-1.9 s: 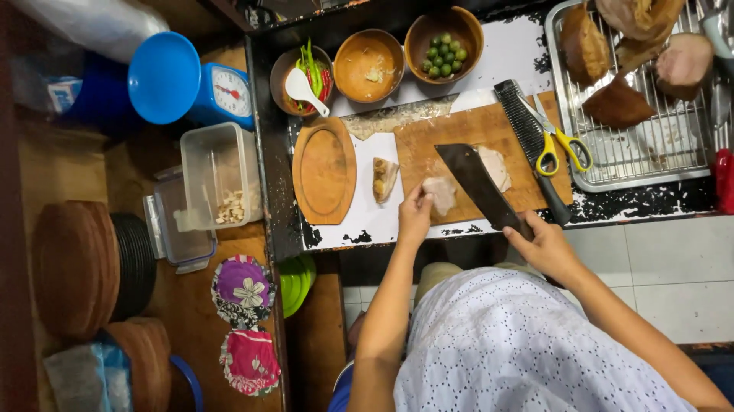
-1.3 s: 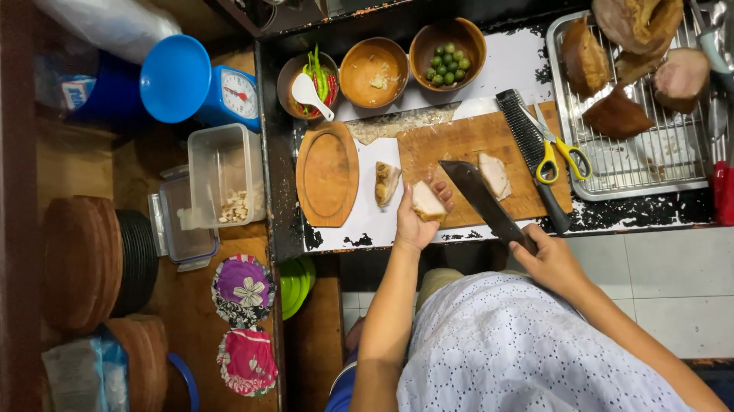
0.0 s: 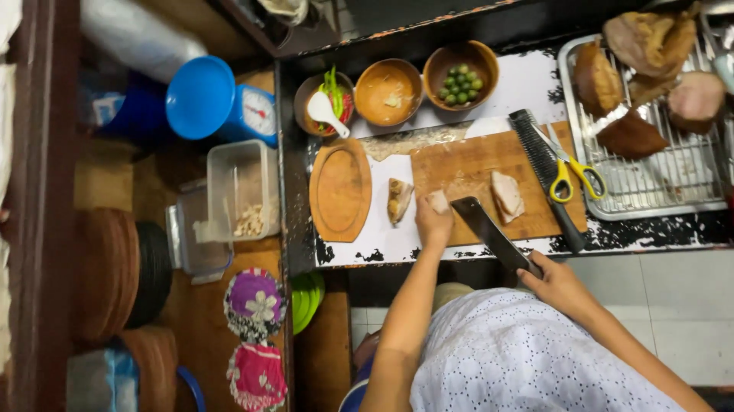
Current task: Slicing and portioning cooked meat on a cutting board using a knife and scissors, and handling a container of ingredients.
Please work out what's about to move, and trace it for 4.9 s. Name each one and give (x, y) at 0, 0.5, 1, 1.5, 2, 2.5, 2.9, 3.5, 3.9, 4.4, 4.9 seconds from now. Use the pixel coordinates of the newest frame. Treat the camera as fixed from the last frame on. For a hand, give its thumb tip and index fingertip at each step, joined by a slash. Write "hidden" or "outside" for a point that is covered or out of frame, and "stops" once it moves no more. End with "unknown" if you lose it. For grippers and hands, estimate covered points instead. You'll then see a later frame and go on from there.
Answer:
black cleaver: (493, 236) (542, 252) (520, 251) (519, 245) (531, 239) (560, 247) (551, 237) (515, 246) (514, 267) (490, 226) (479, 229)
small pale pork chunk: (438, 201) (448, 159) (448, 161) (448, 161) (448, 161) (444, 165) (452, 187) (419, 212) (433, 243) (430, 191) (434, 210)
browned pork piece: (399, 200) (399, 200) (397, 192) (444, 215) (451, 226) (451, 226) (451, 226) (451, 226) (451, 224) (456, 176) (450, 177)
left hand: (445, 209)/(432, 195) (434, 166)/(429, 155) (403, 201)/(384, 188) (454, 221)/(444, 206) (449, 189)/(441, 172) (450, 169)/(441, 153) (442, 173)/(451, 163) (409, 199)/(420, 198) (447, 247)/(432, 233) (419, 170)/(417, 177) (399, 190)/(438, 200)
right hand: (521, 273)/(530, 277) (564, 303)/(566, 307) (549, 297)/(553, 301) (549, 291)/(553, 292) (559, 287)/(562, 291) (577, 298)/(577, 300) (572, 287)/(573, 290) (553, 291)/(564, 293) (542, 300)/(554, 304) (516, 268)/(522, 266) (516, 282)/(518, 284)

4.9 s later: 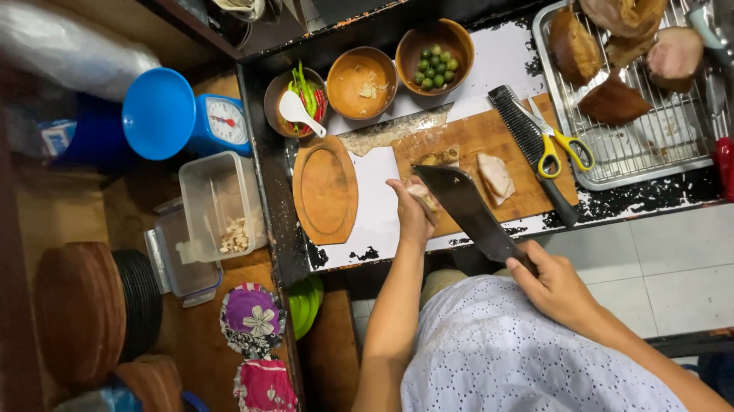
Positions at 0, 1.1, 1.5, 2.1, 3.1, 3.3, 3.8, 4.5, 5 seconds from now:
black cleaver: (470, 213) (490, 219) (487, 212) (512, 188) (481, 212) (488, 215) (462, 210) (461, 216) (459, 220)
small pale pork chunk: (422, 199) (425, 198) (427, 204) (431, 207) (438, 203) (433, 202) (434, 200) (434, 208) (436, 210)
left hand: (385, 183)/(426, 188) (422, 207)/(403, 192) (422, 219)/(411, 203) (428, 222)/(414, 212) (434, 224)/(436, 220) (429, 219)/(429, 219) (437, 214)/(435, 215) stops
right hand: (514, 263)/(516, 265) (528, 255)/(534, 256) (524, 247)/(527, 248) (539, 230)/(543, 227) (518, 251)/(526, 246) (522, 254)/(532, 250) (495, 249)/(508, 249) (494, 250)/(503, 247) (492, 251)/(499, 245)

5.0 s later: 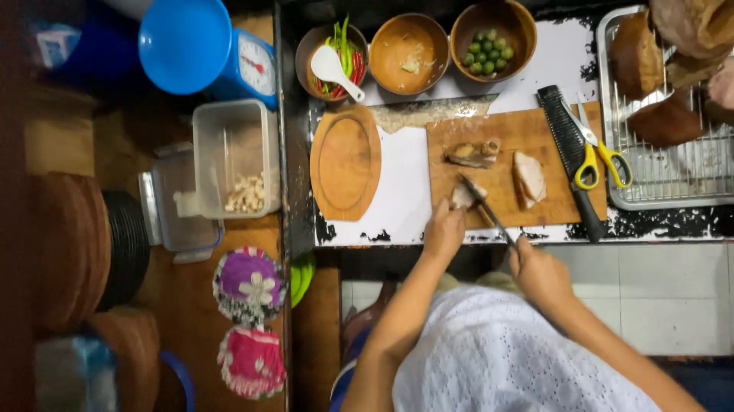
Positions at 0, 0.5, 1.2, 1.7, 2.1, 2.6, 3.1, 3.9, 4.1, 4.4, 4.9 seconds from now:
black cleaver: (486, 208) (504, 194) (498, 200) (495, 202) (495, 201) (491, 201) (526, 182) (531, 199) (532, 206) (523, 207) (520, 211)
left hand: (463, 204)/(464, 203) (465, 204)/(465, 201) (465, 205)/(466, 201) (465, 204)/(465, 200) (466, 204)/(466, 201) (465, 203)/(465, 202) (465, 204)/(466, 200) (465, 195)/(454, 185) (466, 204)/(456, 193) (469, 210)/(464, 192) (453, 208)/(454, 197)
right hand: (517, 245)/(524, 241) (531, 245)/(536, 241) (526, 240)/(535, 245) (525, 234)/(535, 237) (525, 236)/(532, 234) (526, 238)/(535, 237) (549, 233)/(557, 238) (558, 244)/(561, 250) (558, 249)/(559, 255) (553, 250)/(553, 255) (550, 257)/(552, 260)

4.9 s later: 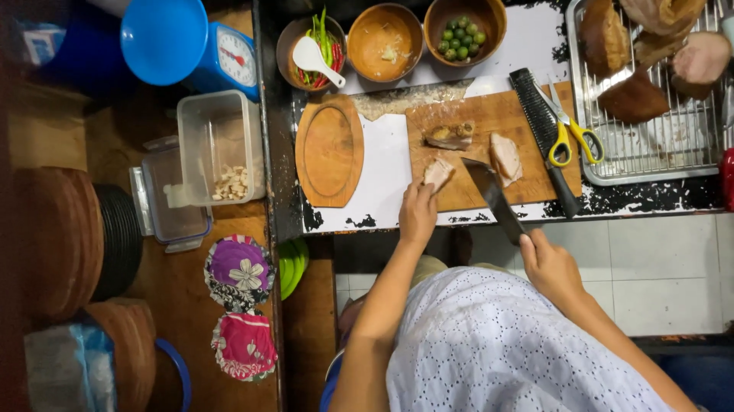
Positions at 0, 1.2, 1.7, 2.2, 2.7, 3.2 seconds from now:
black cleaver: (494, 199) (467, 174) (462, 197) (479, 214) (511, 233) (456, 201)
small pale pork chunk: (438, 174) (437, 173) (439, 172) (439, 172) (441, 171) (467, 139)
left hand: (432, 199)/(432, 189) (432, 193)/(433, 191) (432, 193)/(433, 189) (430, 192)/(431, 189) (441, 188)/(429, 163) (460, 157)/(460, 127)
right hand: (523, 241)/(527, 245) (500, 218)/(508, 223) (496, 232)/(506, 237) (507, 247)/(514, 245) (537, 269)/(551, 256) (468, 222)/(476, 205)

